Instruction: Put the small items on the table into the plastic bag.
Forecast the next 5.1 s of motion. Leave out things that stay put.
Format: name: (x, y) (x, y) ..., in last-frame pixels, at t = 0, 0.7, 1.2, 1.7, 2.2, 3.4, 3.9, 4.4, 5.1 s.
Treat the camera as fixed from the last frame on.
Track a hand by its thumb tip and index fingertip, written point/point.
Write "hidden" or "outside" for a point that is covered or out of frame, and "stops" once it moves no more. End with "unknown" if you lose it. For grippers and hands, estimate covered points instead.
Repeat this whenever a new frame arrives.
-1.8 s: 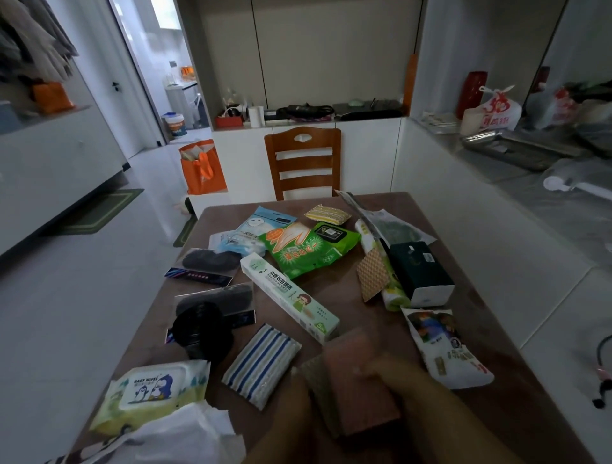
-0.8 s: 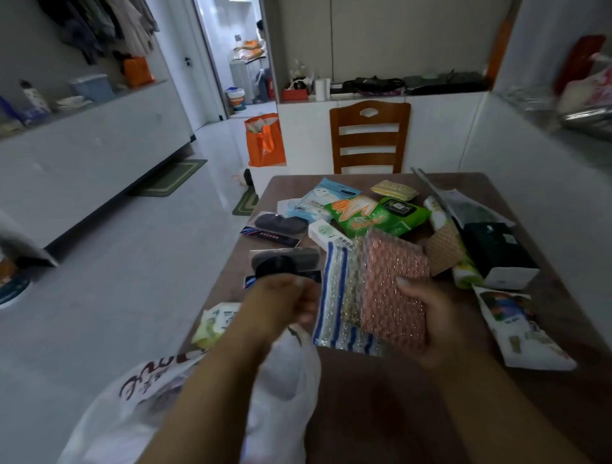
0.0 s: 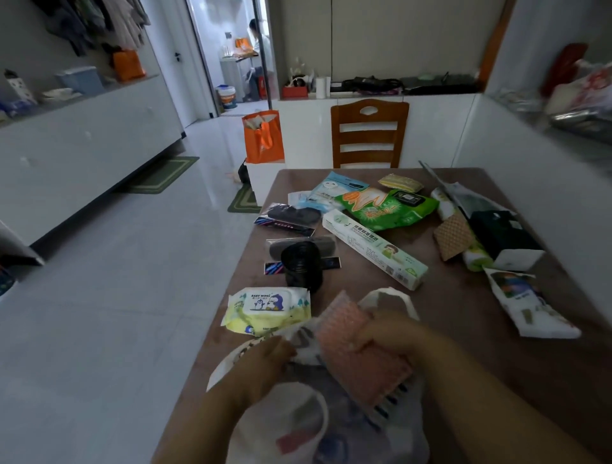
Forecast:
white plastic shopping bag: (320, 407) (411, 390) (377, 360) (377, 360) (377, 360) (377, 360) (417, 392) (399, 411) (394, 390)
pink and olive scouring pads: (361, 352) (432, 377) (414, 370) stops
blue striped scouring pad: (390, 402) (445, 431) (438, 428) (438, 428) (438, 428) (438, 428) (438, 428) (438, 428) hidden
yellow baby wipes pack: (268, 309) (268, 309) (281, 307) (280, 311) (338, 271) (424, 283) (447, 355) (458, 398) (374, 342)
white pouch with colorful print: (529, 304) (529, 304) (529, 304) (529, 304) (529, 304) (549, 255) (456, 289) (457, 329) (356, 385)
left hand: (291, 345)/(295, 356) (345, 311)/(346, 346) (289, 318)/(283, 287) (272, 337)/(272, 283) (348, 276)/(332, 263) (419, 251)/(426, 268) (403, 291)/(420, 315) (365, 375)/(378, 363) (349, 339)/(345, 340)
right hand: (344, 346)/(346, 322) (426, 360)/(437, 350) (347, 277)/(355, 278) (354, 270)/(361, 277) (359, 250)/(354, 259) (541, 239)/(543, 250) (464, 285)/(444, 275) (450, 324)/(464, 286) (378, 345)/(385, 332)

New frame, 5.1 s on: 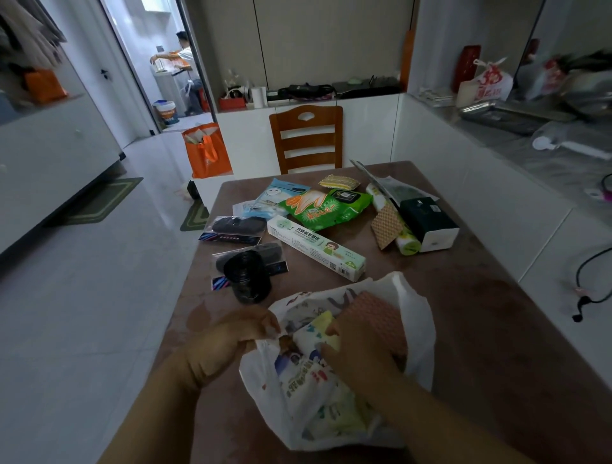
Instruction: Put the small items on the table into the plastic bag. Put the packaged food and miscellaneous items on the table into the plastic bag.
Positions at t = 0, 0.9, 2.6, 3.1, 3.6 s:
white plastic shopping bag: (330, 378) (339, 311) hidden hidden hidden
yellow baby wipes pack: (320, 337) (323, 323) hidden hidden hidden
golden brown scouring pad: (386, 227) (386, 227) hidden (310, 228) (312, 218)
yellow striped scouring pad: (339, 182) (339, 182) hidden (329, 183) (312, 187)
left hand: (276, 338)/(279, 340) (311, 230)/(306, 244) unknown
right hand: (317, 339)/(325, 325) (335, 236)/(348, 235) unknown

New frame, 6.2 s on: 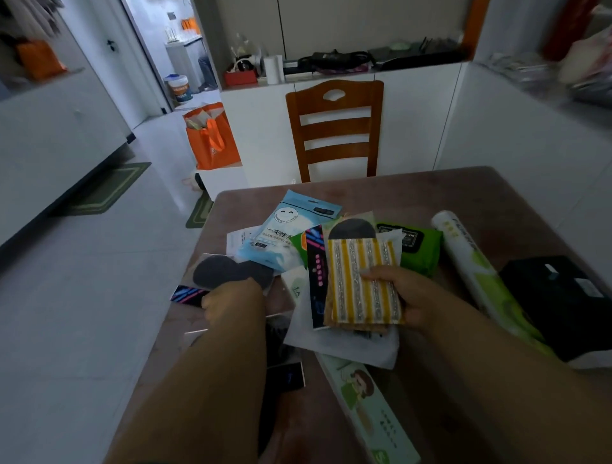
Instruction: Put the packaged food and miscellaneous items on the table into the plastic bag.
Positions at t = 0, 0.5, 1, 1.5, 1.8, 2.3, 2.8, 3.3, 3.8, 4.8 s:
golden brown scouring pad: (356, 327) (368, 334) (370, 330) hidden hidden hidden hidden hidden hidden hidden
yellow striped scouring pad: (361, 280) (369, 288) (374, 288) hidden hidden hidden hidden hidden hidden hidden
packaged black eye mask: hidden hidden (241, 218) (363, 285) (368, 288) hidden hidden hidden hidden hidden
packaged black eye mask: (279, 349) (279, 349) (279, 349) (279, 349) (271, 349) (376, 289) (446, 364) outside outside outside
packaged black eye mask: (327, 254) (335, 259) (337, 264) hidden hidden hidden hidden hidden hidden hidden
clear packet with green face mask: (344, 342) (349, 349) (355, 347) (366, 355) (368, 360) (366, 367) (450, 459) hidden hidden hidden
right hand: (356, 275)/(350, 271) (363, 283)/(357, 278) (368, 279)/(360, 276) (368, 288)/(364, 284) (373, 292)/(367, 289) (387, 278)/(376, 293) (440, 344)/(448, 344) outside unknown

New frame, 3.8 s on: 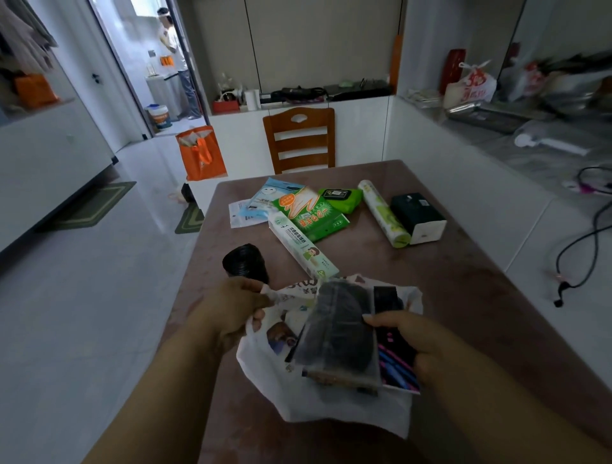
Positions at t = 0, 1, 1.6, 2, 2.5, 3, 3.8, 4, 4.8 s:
white plastic shopping bag: (320, 387) (322, 353) (333, 285) stops
packaged black eye mask: (352, 337) (306, 297) (322, 305) stops
green disposable gloves pack: (311, 213) (311, 213) (311, 213) (311, 213) (305, 219) (298, 178) (294, 205) (298, 206) (321, 235)
light blue disposable gloves pack: (270, 197) (270, 197) (270, 197) (270, 197) (270, 196) (263, 189) hidden hidden (281, 248)
flat white printed packet: (242, 214) (242, 214) (242, 214) (242, 214) (242, 214) (242, 214) (254, 210) (252, 200) (303, 204)
left hand: (271, 301)/(274, 298) (238, 243)/(242, 233) (263, 208)/(263, 229) (252, 180)/(247, 191) (249, 209)/(240, 211) (253, 187)/(250, 186) (256, 215)/(236, 220) (240, 199)/(240, 203) (288, 178)/(287, 180)
right hand: (358, 327)/(358, 333) (304, 333)/(297, 306) (299, 226)/(299, 231) (306, 181)/(313, 183) (300, 203)/(313, 192) (298, 160)/(301, 170) (294, 192)/(302, 193) (298, 191)/(306, 192) (314, 192)/(309, 203)

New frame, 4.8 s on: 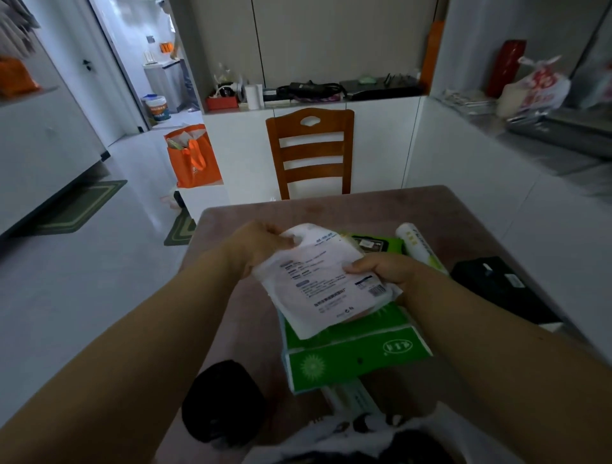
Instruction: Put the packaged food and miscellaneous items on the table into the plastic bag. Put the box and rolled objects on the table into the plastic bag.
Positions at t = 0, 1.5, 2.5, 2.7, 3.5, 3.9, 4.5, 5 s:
white plastic shopping bag: (382, 440) outside (387, 447) (387, 447) (387, 447) (387, 447) outside outside
green disposable gloves pack: (354, 344) outside outside stops
light blue disposable gloves pack: (285, 349) hidden (400, 437) stops
flat white printed packet: (323, 279) outside outside stops
green wipes pack with black lid: (377, 246) (377, 246) (377, 246) (377, 246) (356, 260) (376, 290) outside outside
left hand: (301, 243)/(298, 244) outside (101, 409)/outside (247, 313)/(242, 346) (333, 302)/(324, 306) (322, 307)/(316, 316) outside outside
right hand: (343, 269)/(333, 276) outside (367, 362)/(365, 372) (402, 282)/(406, 281) (353, 282)/(374, 249) (367, 298)/(388, 284) outside outside

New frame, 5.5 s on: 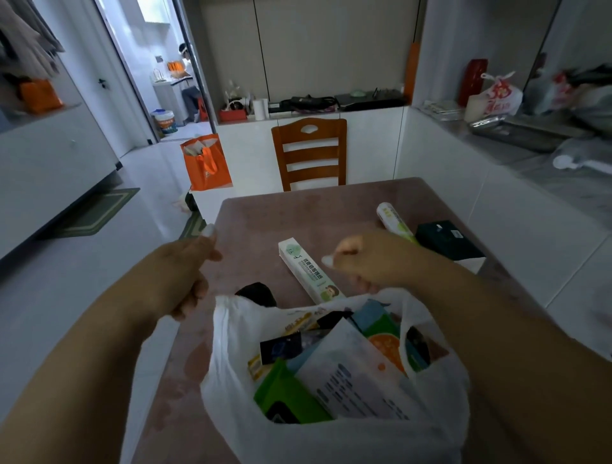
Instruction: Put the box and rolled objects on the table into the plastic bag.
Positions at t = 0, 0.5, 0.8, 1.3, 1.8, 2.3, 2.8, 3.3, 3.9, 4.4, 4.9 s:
white plastic shopping bag: (335, 407) (335, 407) (335, 407) (335, 407) (335, 407) (335, 407) (321, 423) (335, 409) (344, 412) stops
black roll of trash bags: (256, 295) (269, 299) (340, 245) (392, 264) (373, 219) (339, 369) (366, 412) stops
dark green tissue pack: (449, 245) (449, 245) (449, 245) (439, 237) (418, 201) (395, 245) (361, 301) (371, 329) (339, 333) (335, 338) (335, 338)
left hand: (211, 227)/(221, 260) (273, 313)/(269, 283) (348, 243)/(341, 222) (398, 247)/(372, 254) (376, 205)/(362, 209) (357, 370)/(335, 315) (239, 380)/(229, 309) (242, 253)/(245, 246) (255, 221)/(283, 238) (246, 222)/(275, 241) (248, 229)/(269, 234)
right hand: (324, 257)/(332, 267) (341, 256)/(353, 259) (367, 242)/(373, 247) (424, 250)/(457, 227) (412, 199)/(434, 185) (403, 237)/(380, 234) (368, 304)/(353, 300) (379, 352)/(383, 298) (342, 333)/(329, 311) (372, 293)/(395, 299) (412, 345)/(409, 309)

